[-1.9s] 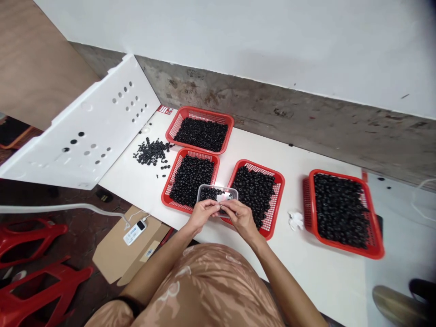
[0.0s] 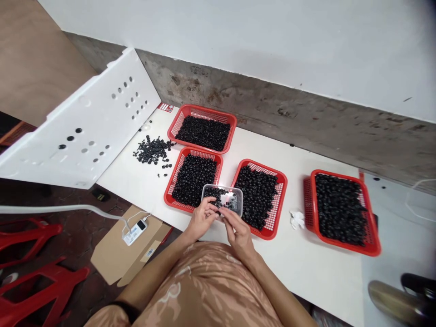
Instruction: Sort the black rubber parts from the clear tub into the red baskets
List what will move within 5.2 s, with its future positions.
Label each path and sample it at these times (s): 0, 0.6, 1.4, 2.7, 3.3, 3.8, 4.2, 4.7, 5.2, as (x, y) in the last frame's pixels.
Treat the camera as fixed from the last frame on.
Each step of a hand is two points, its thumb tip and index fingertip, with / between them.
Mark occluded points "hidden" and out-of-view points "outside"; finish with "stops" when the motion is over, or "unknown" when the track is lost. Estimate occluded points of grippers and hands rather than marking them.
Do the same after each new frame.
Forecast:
small black rubber part: (219, 213) (225, 211) (217, 206) (224, 209) (223, 206) (224, 207) (225, 207) (224, 209) (228, 219)
left hand: (217, 215)/(216, 200) (224, 215)/(221, 204) (215, 209)/(216, 205) (222, 209)/(224, 207) (222, 207)/(220, 199) (224, 206)/(220, 200) (224, 205)/(226, 207) (225, 208)/(225, 214) (230, 219)/(230, 225)
right hand: (227, 221)/(218, 210) (230, 214)/(228, 208) (236, 205)/(232, 201) (230, 209)/(223, 206) (229, 209)/(223, 203) (225, 211)/(224, 200) (225, 210)/(224, 200) (222, 211)/(222, 206) (224, 223)/(220, 219)

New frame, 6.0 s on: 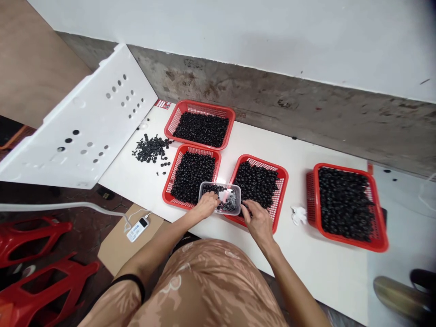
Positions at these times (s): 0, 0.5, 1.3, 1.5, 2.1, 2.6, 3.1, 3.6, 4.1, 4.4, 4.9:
small black rubber part: hidden (218, 198) (214, 198) (217, 201) (217, 207) (208, 202) (216, 205) (220, 208) stops
left hand: (218, 202)/(220, 207) (220, 202)/(218, 200) (215, 201)/(212, 198) (217, 205)/(216, 200) (217, 210)/(218, 206) (207, 202)/(209, 200) (213, 204)/(216, 204) (218, 207)/(220, 207) (221, 205)/(224, 208) (220, 208)/(223, 198) (221, 210)/(220, 194)
right hand: (243, 206)/(242, 202) (232, 199)/(230, 201) (221, 197)/(222, 198) (221, 201)/(220, 201) (223, 200)/(220, 202) (227, 199)/(225, 202) (222, 202)/(220, 199) (224, 209)/(216, 203) (227, 206)/(220, 203) (229, 206)/(223, 204) (226, 209)/(219, 204)

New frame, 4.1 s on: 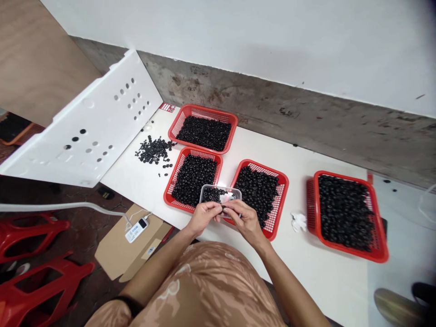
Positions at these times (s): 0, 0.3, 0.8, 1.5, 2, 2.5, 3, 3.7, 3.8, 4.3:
small black rubber part: (223, 209) (224, 208) (222, 209) (222, 210) (221, 216) (226, 229) (228, 231) (228, 232) (229, 234) (232, 235)
left hand: (222, 207)/(225, 211) (222, 210)/(224, 201) (222, 212)/(222, 197) (223, 211)/(225, 211) (223, 218)/(224, 223) (228, 229)/(227, 236) (230, 230)/(231, 235) (229, 236)/(231, 236) (230, 236)/(232, 238) (230, 232)/(231, 240)
right hand: (228, 209)/(222, 206) (230, 209)/(224, 206) (227, 212)/(220, 207) (219, 213)/(219, 203) (219, 220)/(216, 213) (223, 231)/(220, 224) (225, 232)/(223, 221) (226, 237)/(225, 226) (227, 236)/(225, 225) (230, 237)/(228, 225)

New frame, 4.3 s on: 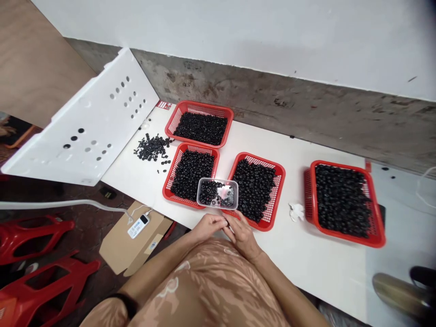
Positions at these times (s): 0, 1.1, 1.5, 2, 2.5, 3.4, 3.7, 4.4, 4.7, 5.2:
small black rubber part: hidden hidden hidden (226, 195) (225, 202) (214, 216) (211, 213) (214, 200) stops
left hand: (226, 220)/(227, 228) (218, 199)/(218, 203) (217, 201)/(217, 206) (223, 201)/(226, 198) (224, 203)/(225, 199) (213, 216)/(214, 213) (210, 213)/(212, 211) (213, 200)/(216, 200) stops
right hand: (227, 226)/(223, 214) (227, 192)/(226, 195) (224, 190)/(224, 193) (231, 195)/(230, 201) (227, 202)/(228, 209) (224, 198)/(224, 202) (223, 197)/(222, 198) (218, 199)/(216, 198) stops

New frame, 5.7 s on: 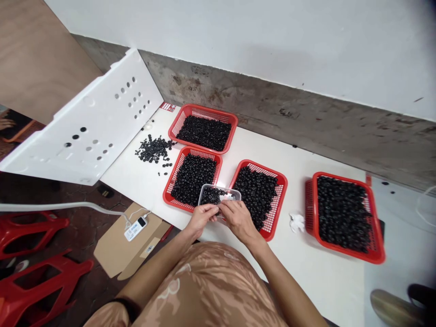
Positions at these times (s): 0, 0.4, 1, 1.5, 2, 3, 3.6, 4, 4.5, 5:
small black rubber part: (219, 210) (220, 210) (221, 209) (222, 210) (224, 212) (222, 214) (223, 214) (222, 215) (226, 221) (226, 224)
left hand: (220, 208)/(221, 210) (219, 209)/(220, 209) (220, 213)/(219, 200) (222, 211)/(220, 200) (223, 211)/(225, 213) (222, 214)/(224, 218) (223, 214)/(224, 215) (221, 214)/(224, 216) (227, 220)/(229, 223) (226, 222)/(231, 221)
right hand: (221, 211)/(217, 207) (224, 210)/(218, 207) (227, 210)/(222, 208) (223, 215)/(219, 205) (221, 215)/(220, 205) (226, 218)/(220, 210) (220, 217)/(220, 208) (218, 215)/(219, 211) (222, 222)/(221, 217) (223, 226)/(221, 211)

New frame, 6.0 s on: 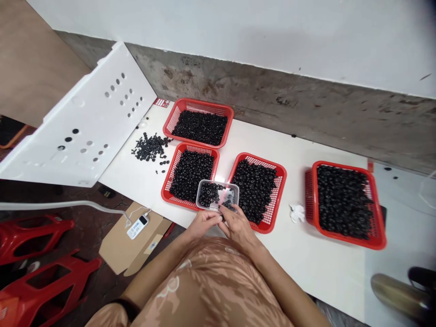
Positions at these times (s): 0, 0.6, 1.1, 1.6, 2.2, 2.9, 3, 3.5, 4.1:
small black rubber part: (222, 218) (227, 221) (226, 223) (250, 209) hidden hidden hidden hidden hidden
left hand: (222, 218)/(226, 225) (226, 217)/(230, 224) (228, 222)/(229, 230) (212, 206)/(214, 205) (210, 192)/(210, 194) (213, 199)/(211, 196) (213, 199)/(210, 196) (208, 197)/(209, 196) (216, 201)/(217, 198)
right hand: (220, 219)/(218, 211) (225, 222)/(222, 216) (225, 225)/(222, 211) (243, 210)/(246, 199) (238, 201)/(235, 201) (223, 198)/(222, 198) (225, 196)/(223, 198) (222, 197)/(221, 199) (221, 203)/(222, 210)

